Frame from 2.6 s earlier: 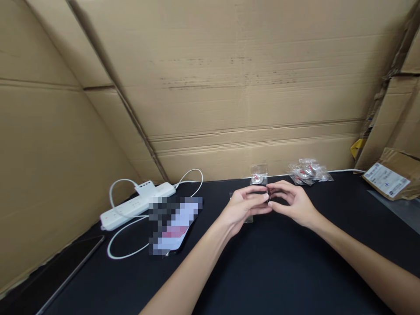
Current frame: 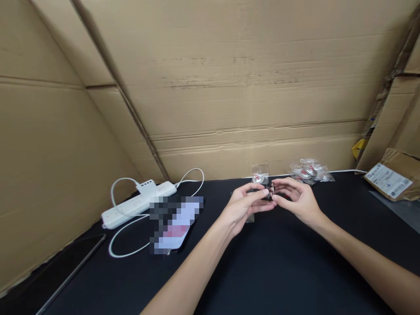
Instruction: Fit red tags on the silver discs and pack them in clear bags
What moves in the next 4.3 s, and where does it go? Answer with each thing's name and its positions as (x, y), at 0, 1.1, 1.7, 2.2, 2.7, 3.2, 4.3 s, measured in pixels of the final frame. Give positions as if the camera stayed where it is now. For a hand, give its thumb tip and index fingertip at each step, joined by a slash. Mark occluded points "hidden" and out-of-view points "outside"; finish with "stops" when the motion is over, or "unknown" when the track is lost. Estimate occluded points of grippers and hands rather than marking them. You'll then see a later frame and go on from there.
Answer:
silver disc: (269, 192) (269, 195) (269, 194) (267, 194) (268, 195) (268, 196) (252, 193)
silver disc: (272, 191) (271, 195) (271, 194) (274, 190) (271, 192) (271, 196) (279, 199)
left hand: (270, 192)/(266, 190) (271, 195)/(267, 192) (270, 195)/(269, 192) (268, 191)/(267, 189) (268, 190)/(267, 190) (270, 193)/(269, 192) (260, 191)/(260, 190)
right hand: (273, 199)/(272, 184) (273, 202)/(270, 188) (272, 203)/(269, 189) (273, 197)/(272, 185) (273, 199)/(272, 186) (271, 202)/(269, 189) (278, 197)/(274, 197)

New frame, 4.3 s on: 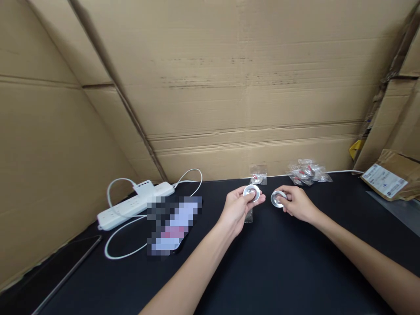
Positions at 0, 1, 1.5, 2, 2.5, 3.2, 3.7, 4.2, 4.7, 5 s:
silver disc: (251, 193) (264, 194) (265, 196) (268, 196) (269, 196) (272, 197) (274, 198) (270, 197) stops
red tag: hidden (274, 192) (275, 192) (277, 194) (277, 196) (280, 196) (274, 197) (276, 195) (272, 193) (266, 196)
left hand: (259, 191)/(259, 190) (263, 192)/(269, 195) (265, 193)/(273, 198) (270, 192)/(277, 199) (277, 196)/(284, 198) (277, 203)/(274, 190) (276, 206)/(280, 194) (271, 197)/(271, 197) (268, 193)/(267, 197) (265, 190)/(263, 196)
right hand: (277, 198)/(273, 198) (276, 192)/(273, 193) (274, 195)/(269, 193) (274, 196)/(270, 199) (275, 197)/(271, 199) (271, 194)/(273, 197) (270, 199)/(275, 203) (268, 196)/(271, 199) (267, 206)/(265, 185) (268, 206)/(268, 187)

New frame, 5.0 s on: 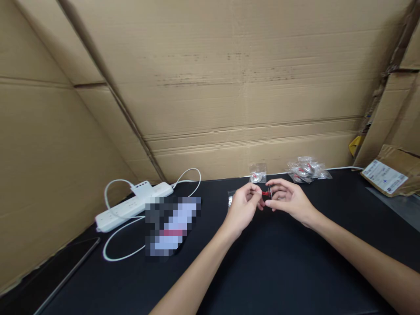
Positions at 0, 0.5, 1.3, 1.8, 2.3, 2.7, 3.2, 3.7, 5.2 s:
silver disc: (270, 193) (262, 191) (266, 208) (265, 209) stops
silver disc: (281, 200) (281, 200) (281, 200) (281, 200) (277, 208) (272, 197) (259, 193) (265, 194) (267, 193)
red tag: (265, 194) (263, 191) (263, 204) (261, 207) hidden hidden hidden hidden hidden
red tag: hidden hidden (284, 191) (285, 196) (283, 191) (280, 187) (268, 193) (273, 194) (270, 194)
left hand: (265, 189)/(263, 194) (265, 191)/(264, 195) (261, 204)/(266, 208) (266, 207)/(268, 207) (278, 214)/(275, 210) (276, 201)/(277, 200) (263, 195)/(267, 194) (273, 200)/(272, 194) (272, 193)/(269, 192)
right hand: (267, 204)/(268, 185) (271, 201)/(268, 188) (287, 189)/(285, 192) (286, 195)/(284, 198) (281, 205)/(277, 204) (276, 188)/(276, 191) (270, 194)/(265, 197) stops

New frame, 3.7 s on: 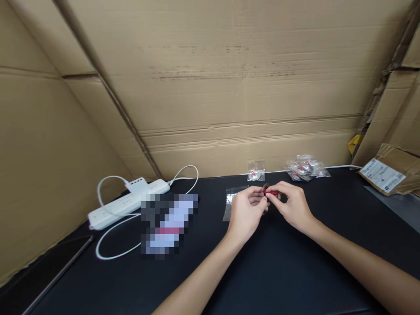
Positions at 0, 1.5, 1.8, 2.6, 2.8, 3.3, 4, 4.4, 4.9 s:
silver disc: (262, 208) (262, 208) (262, 208) (262, 208) (262, 208) (262, 208) (263, 203) (266, 188) (267, 191)
silver disc: (264, 192) (266, 191) (262, 191) (267, 205) (269, 213) (277, 190) (274, 192) stops
red tag: (272, 192) (268, 192) (267, 190) (268, 203) (268, 211) (278, 189) (276, 191) (276, 182) (276, 182)
left hand: (271, 198)/(270, 192) (270, 191)/(267, 190) (268, 189)/(264, 192) (270, 191)/(267, 196) (274, 199)/(273, 202) (260, 190)/(259, 191) (259, 199)/(260, 206) (267, 187)/(263, 197) (268, 185)/(266, 195)
right hand: (270, 193)/(265, 193) (272, 193)/(265, 195) (265, 199)/(262, 190) (270, 187)/(268, 201) (269, 204)/(265, 210) (275, 187)/(279, 190) (273, 184)/(277, 191) (273, 183)/(274, 189) (271, 184)/(272, 191)

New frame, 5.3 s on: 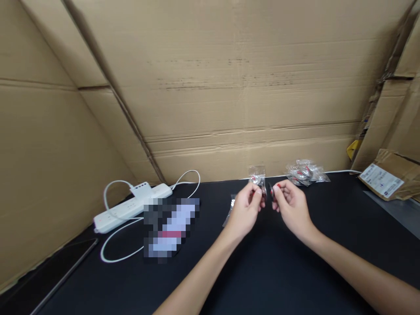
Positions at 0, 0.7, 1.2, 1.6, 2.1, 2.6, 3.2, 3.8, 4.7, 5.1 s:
silver disc: (266, 192) (266, 197) (267, 196) (267, 197) (260, 195) (258, 195) (259, 194) (260, 193) (256, 205) (268, 191)
silver disc: (271, 192) (269, 196) (270, 195) (269, 197) (262, 193) (261, 193) (262, 193) (262, 191) (256, 203) (268, 190)
red tag: (278, 186) (274, 191) (274, 191) (274, 192) (264, 189) (269, 192) (268, 195) (264, 195) (259, 205) (269, 193)
clear plastic bag: (233, 208) (233, 208) (233, 208) (233, 208) (233, 208) (233, 208) (233, 208) (233, 208) (254, 220) (254, 204)
left hand: (263, 188)/(261, 196) (267, 192)/(267, 201) (271, 193)/(270, 200) (271, 196)/(267, 187) (261, 190)/(260, 189) (257, 190)/(261, 191) (257, 189)/(262, 190) (255, 188)/(261, 190) (249, 215)/(248, 208) (253, 197)/(256, 198)
right hand: (274, 185)/(275, 193) (270, 192)/(271, 198) (271, 191)/(272, 196) (269, 193)/(270, 199) (270, 195)/(266, 187) (268, 199)/(265, 191) (268, 198)/(264, 193) (266, 198)/(264, 193) (262, 205)/(262, 203) (270, 196)/(272, 195)

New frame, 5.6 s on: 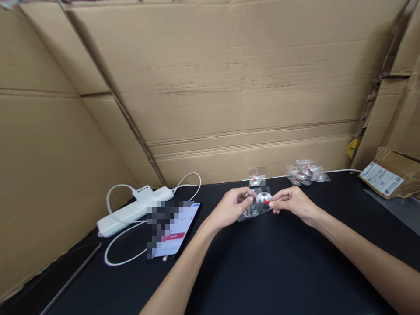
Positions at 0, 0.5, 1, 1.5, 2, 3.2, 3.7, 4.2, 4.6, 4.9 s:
silver disc: (264, 200) (263, 206) (266, 205) (268, 208) (266, 210) (269, 205) (272, 212) (269, 207) (270, 209) (271, 213)
silver disc: (264, 199) (264, 204) (267, 204) (269, 206) (266, 208) (270, 205) (272, 211) (270, 206) (270, 209) (271, 212)
red tag: (267, 202) (266, 209) (270, 208) (275, 210) (271, 210) (271, 205) (272, 205) (271, 204) (270, 207) (273, 210)
clear plastic bag: (255, 204) (256, 220) (261, 218) (266, 219) (265, 221) (267, 202) (269, 207) (268, 203) (268, 205) (269, 209)
left hand: (255, 198)/(258, 200) (265, 212)/(263, 209) (269, 210)/(265, 206) (277, 211)/(271, 208) (277, 213)/(271, 203) (267, 193)/(266, 193) (262, 190)/(263, 186) (263, 192)/(263, 189) (267, 194)/(266, 192) (270, 198)/(271, 200)
right hand: (269, 205)/(269, 204) (269, 210)/(269, 208) (272, 209)/(272, 206) (274, 214)/(273, 210) (272, 207)/(272, 205) (276, 185)/(276, 186) (274, 190)/(271, 183) (276, 189)/(275, 188) (273, 190)/(275, 186) (268, 199)/(271, 198)

